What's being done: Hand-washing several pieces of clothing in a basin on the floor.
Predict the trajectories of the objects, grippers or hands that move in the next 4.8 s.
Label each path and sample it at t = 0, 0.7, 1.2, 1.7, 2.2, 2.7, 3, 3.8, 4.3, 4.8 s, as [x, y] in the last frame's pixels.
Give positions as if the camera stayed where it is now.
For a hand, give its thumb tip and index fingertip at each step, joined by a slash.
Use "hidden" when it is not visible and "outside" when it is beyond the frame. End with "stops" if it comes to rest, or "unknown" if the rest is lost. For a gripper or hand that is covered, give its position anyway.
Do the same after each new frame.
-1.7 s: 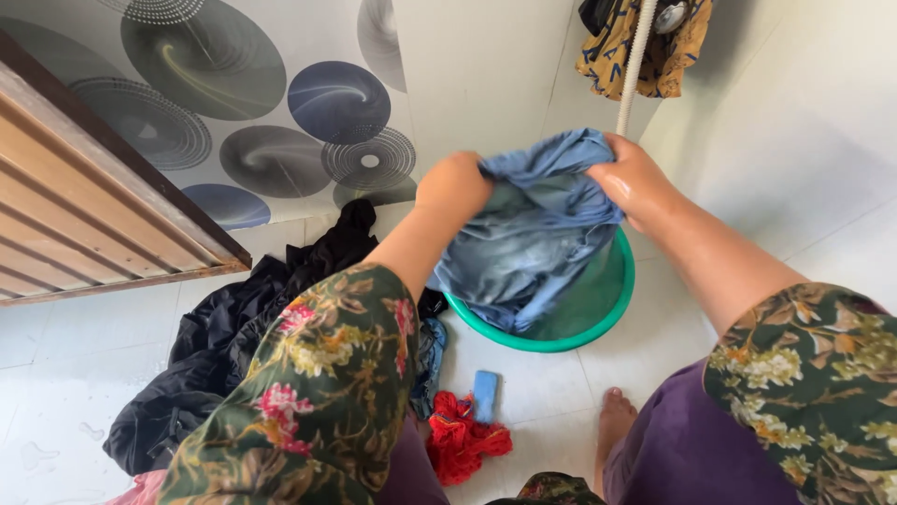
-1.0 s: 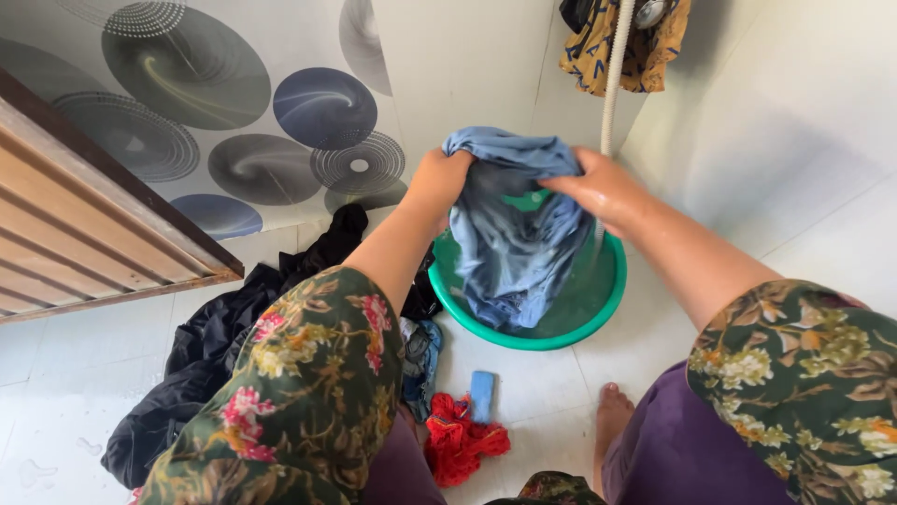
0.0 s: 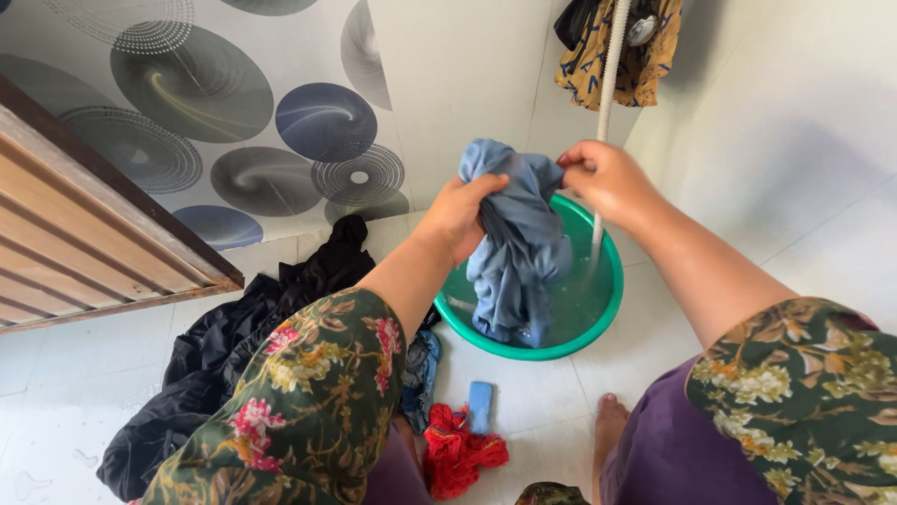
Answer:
wet blue shirt: [516, 241] [503, 225] [513, 244] [566, 198] [548, 213] [524, 241] [546, 214] [563, 221] [523, 251] [521, 251]
left hand: [502, 178]/[514, 172] [446, 163]/[417, 175] [542, 166]/[516, 171] [498, 194]/[486, 188] [442, 167]/[443, 169] [496, 199]/[485, 176] [490, 158]/[490, 162] [471, 179]/[466, 181] [534, 176]/[520, 160] [499, 178]/[494, 167]
right hand: [568, 175]/[557, 170] [692, 74]/[685, 97] [524, 204]/[535, 190] [733, 36]/[699, 37] [663, 108]/[655, 112] [555, 190]/[552, 176] [616, 115]/[605, 105] [681, 112]/[672, 103] [542, 200]/[540, 178] [557, 197]/[555, 183]

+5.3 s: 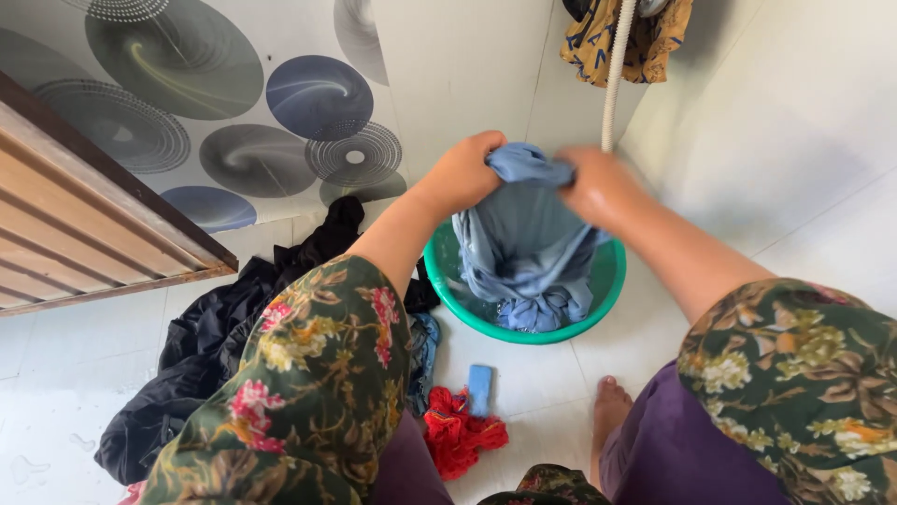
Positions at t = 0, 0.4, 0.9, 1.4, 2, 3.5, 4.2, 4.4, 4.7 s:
left hand: [508, 169]/[499, 157] [470, 144]/[473, 139] [480, 158]/[477, 147] [486, 162]/[483, 150] [484, 151]/[484, 152] [514, 185]/[502, 170] [534, 188]/[542, 202] [539, 180]/[561, 194] [516, 149]/[549, 153]
right hand: [558, 181]/[559, 160] [539, 198]/[549, 162] [559, 182]/[562, 153] [571, 169]/[564, 149] [558, 189]/[562, 159] [567, 165]/[573, 153] [570, 184]/[560, 162] [583, 171]/[588, 159] [559, 156]/[541, 176]

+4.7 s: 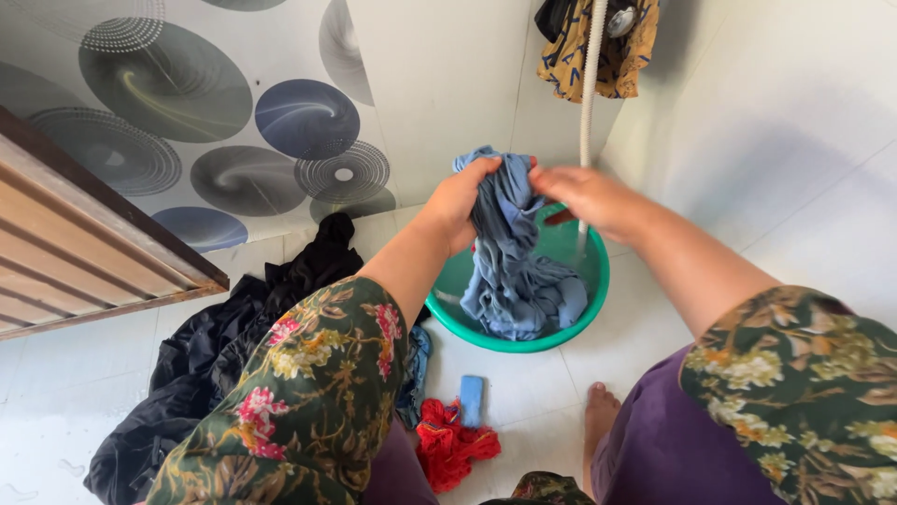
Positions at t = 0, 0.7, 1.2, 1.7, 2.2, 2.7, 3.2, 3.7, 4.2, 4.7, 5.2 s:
wet blue shirt: [513, 250] [516, 212] [499, 220] [462, 234] [524, 219] [492, 225] [508, 222] [543, 193] [556, 213] [569, 189] [569, 192]
left hand: [498, 161]/[531, 164] [356, 138]/[356, 148] [420, 115]/[407, 117] [435, 110]/[415, 127] [515, 116]/[507, 126] [495, 153]/[476, 145] [508, 187]/[494, 177] [524, 198]/[516, 177] [490, 242]/[476, 235] [464, 184]/[442, 182] [407, 164]/[434, 179]
right hand: [540, 166]/[525, 186] [865, 95]/[845, 80] [683, 90]/[705, 58] [554, 175]/[567, 150] [526, 201]/[535, 163] [528, 165]/[536, 147] [558, 109]/[549, 115] [663, 24]/[641, 6] [746, 14]/[727, 14] [840, 10]/outside [810, 5]/outside

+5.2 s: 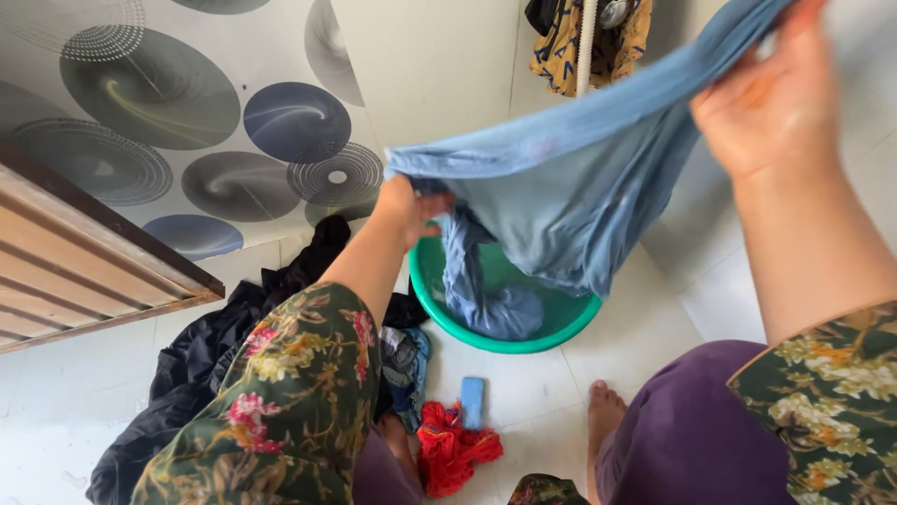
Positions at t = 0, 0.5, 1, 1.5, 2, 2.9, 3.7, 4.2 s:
wet blue shirt: [575, 194] [559, 233] [554, 222] [517, 241] [514, 242] [512, 233] [541, 243] [522, 232]
left hand: [411, 170]/[439, 184] [475, 219]/[480, 222] [420, 182]/[403, 170] [463, 149]/[457, 145] [485, 227]/[458, 216] [367, 239]/[360, 230] [345, 244]/[347, 237] [313, 168]/[307, 173]
right hand: [815, 0]/outside [701, 79]/[696, 70] [771, 111]/[789, 91] [569, 165]/[570, 163] [552, 155]/[549, 149] [624, 108]/[609, 90] [797, 144]/[773, 148] [776, 149]/[763, 149]

